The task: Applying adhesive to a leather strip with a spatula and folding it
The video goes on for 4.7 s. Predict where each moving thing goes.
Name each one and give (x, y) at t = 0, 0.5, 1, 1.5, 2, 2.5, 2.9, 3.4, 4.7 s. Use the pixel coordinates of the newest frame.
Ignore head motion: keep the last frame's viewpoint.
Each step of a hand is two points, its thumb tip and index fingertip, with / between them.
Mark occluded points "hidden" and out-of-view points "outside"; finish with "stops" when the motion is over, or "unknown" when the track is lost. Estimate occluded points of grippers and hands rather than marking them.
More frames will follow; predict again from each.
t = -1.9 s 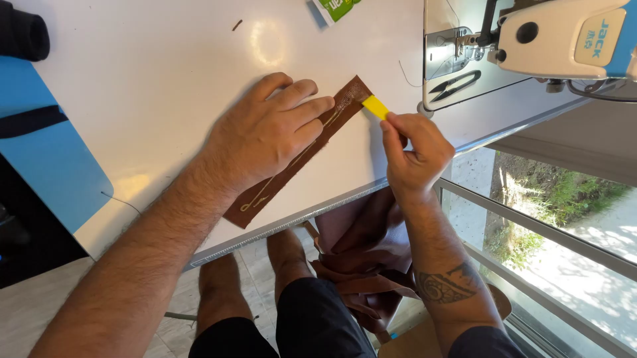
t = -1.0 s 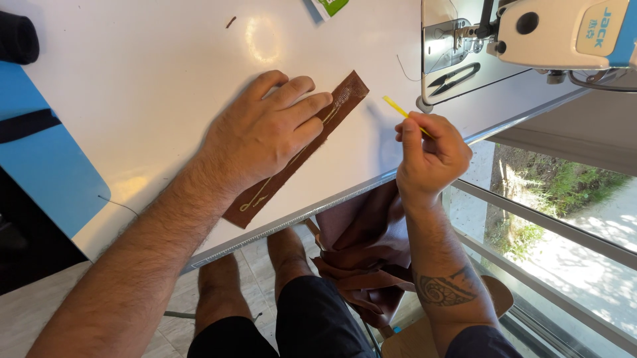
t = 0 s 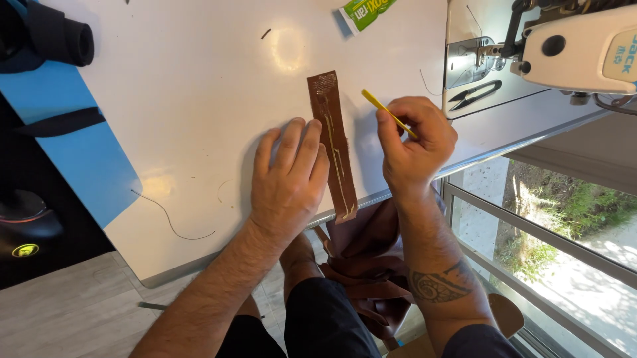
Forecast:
yellow plastic spatula: (387, 112) (355, 97) (354, 95) (342, 116) (334, 113) (327, 111) (332, 121) (331, 139) (344, 141)
left hand: (319, 149)/(320, 147) (324, 148)/(321, 135) (319, 139)/(297, 67) (320, 134)/(303, 72) (322, 139)/(298, 71) (325, 139)/(292, 68) (323, 139)/(295, 71) (318, 140)/(301, 77) (317, 137)/(304, 78)
right hand: (378, 105)/(389, 110) (354, 87)/(352, 88) (355, 87)/(350, 87) (340, 113)/(338, 114) (331, 108)/(333, 111) (325, 102)/(328, 108) (328, 115)/(331, 119) (327, 141)/(332, 139) (338, 137)/(345, 142)

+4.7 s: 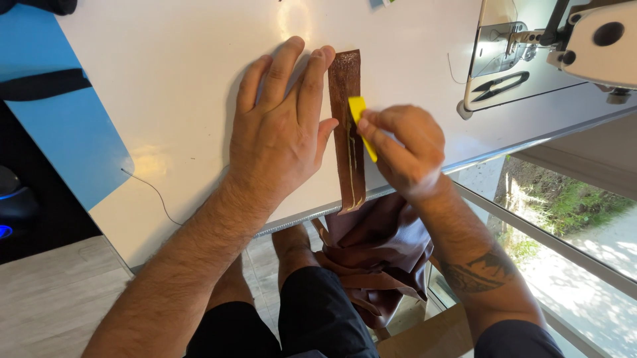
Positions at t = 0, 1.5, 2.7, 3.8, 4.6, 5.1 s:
brown leather strip: (348, 132) (348, 132) (348, 132) (348, 132) (347, 116) (346, 117)
yellow plastic spatula: (362, 126) (356, 141) (349, 143) (371, 167) (364, 117) (365, 115)
left hand: (331, 120)/(326, 51) (308, 91)/(322, 49) (311, 87)/(319, 48) (312, 88)/(322, 49) (321, 61)/(333, 9) (322, 62)/(330, 14)
right hand: (356, 121)/(364, 128) (350, 141)/(357, 142) (346, 142)/(349, 140) (366, 165)/(369, 161) (362, 110)/(368, 118) (357, 107)/(366, 114)

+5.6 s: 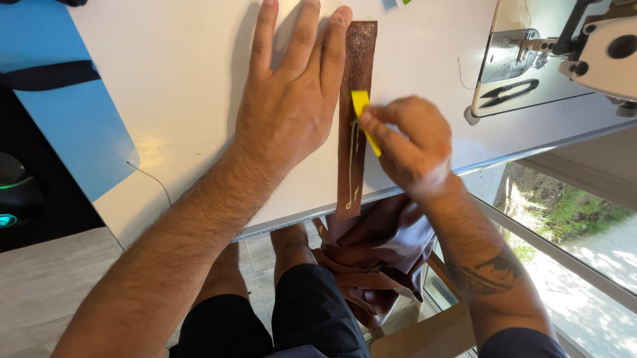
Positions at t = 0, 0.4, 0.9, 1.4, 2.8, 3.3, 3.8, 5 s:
yellow plastic spatula: (365, 121) (370, 127) (355, 122) (363, 126) (364, 181) (364, 189) (366, 183) (380, 167)
left hand: (329, 58)/(341, 11) (328, 56)/(342, 11) (328, 57)/(339, 10) (334, 55)/(341, 15) (333, 54)/(341, 14) (335, 55)/(343, 12) (334, 58)/(345, 13) (319, 40)/outside
right hand: (358, 115)/(368, 122) (364, 118)/(368, 120) (355, 118)/(355, 115) (362, 122)/(364, 121) (361, 175)/(367, 181) (360, 184)/(367, 191) (364, 177)/(367, 182) (377, 166)/(378, 160)

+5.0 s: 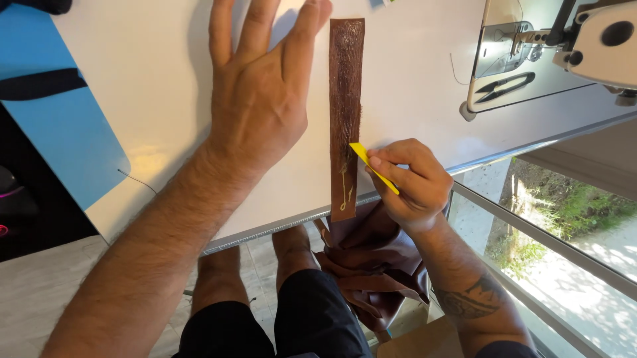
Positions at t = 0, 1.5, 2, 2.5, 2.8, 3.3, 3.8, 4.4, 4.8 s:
yellow plastic spatula: (373, 167) hidden hidden hidden (387, 161) (355, 151) (353, 135) (345, 115) (359, 131)
left hand: (302, 40)/outside (305, 77)/(308, 77) (299, 85)/(310, 79) (301, 81)/(312, 75) (309, 85)/(318, 72) (324, 89)/(310, 105) (325, 99)/(311, 108) (326, 98)/(318, 99) (324, 99)/(316, 101)

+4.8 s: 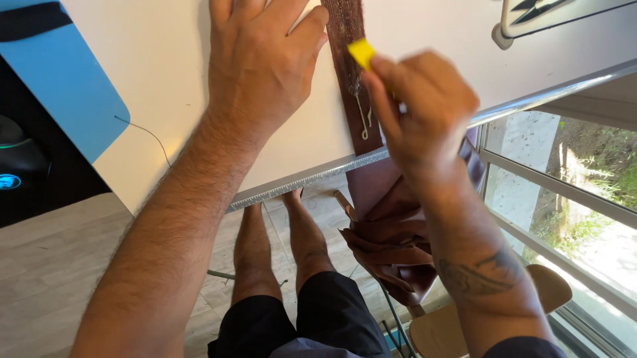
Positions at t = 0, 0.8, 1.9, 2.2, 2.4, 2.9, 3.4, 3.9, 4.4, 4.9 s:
yellow plastic spatula: (364, 57) (356, 95) (351, 67) (360, 85) (340, 48) (340, 33) (361, 72) (366, 63) (362, 48) (359, 70)
left hand: (322, 26)/(312, 27) (309, 16)/(311, 28) (307, 16)/(307, 35) (309, 13)/(306, 33) (308, 9)/(305, 32) (319, 8)/(314, 17) (302, 10)/(306, 26) (307, 8)/(309, 24) (307, 6)/(312, 19) (304, 14)/(316, 13)
right hand: (363, 68)/(366, 66) (354, 105)/(364, 108) (355, 77)/(359, 77) (357, 93)/(365, 105) (343, 61)/(348, 61) (351, 45)/(352, 38) (363, 84)/(370, 81) (368, 75)/(371, 76) (366, 61)/(369, 62) (360, 83)/(367, 83)

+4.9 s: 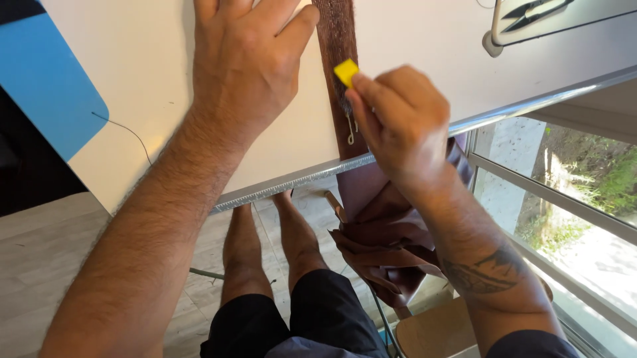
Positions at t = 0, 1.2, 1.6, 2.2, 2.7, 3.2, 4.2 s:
yellow plastic spatula: (349, 76) (362, 165) (406, 128) (402, 151) (384, 168) (364, 170) (351, 74)
left hand: (294, 18)/(307, 17) (276, 31)/(305, 26) (274, 22)/(297, 29) (281, 28)/(299, 32) (278, 22)/(297, 23) (274, 29)/(289, 38) (284, 27)/(292, 44)
right hand: (350, 89)/(357, 89) (360, 175)/(364, 176) (411, 141)/(412, 145) (409, 152)/(404, 147) (398, 165)/(391, 166) (369, 164)/(368, 168) (347, 75)/(353, 71)

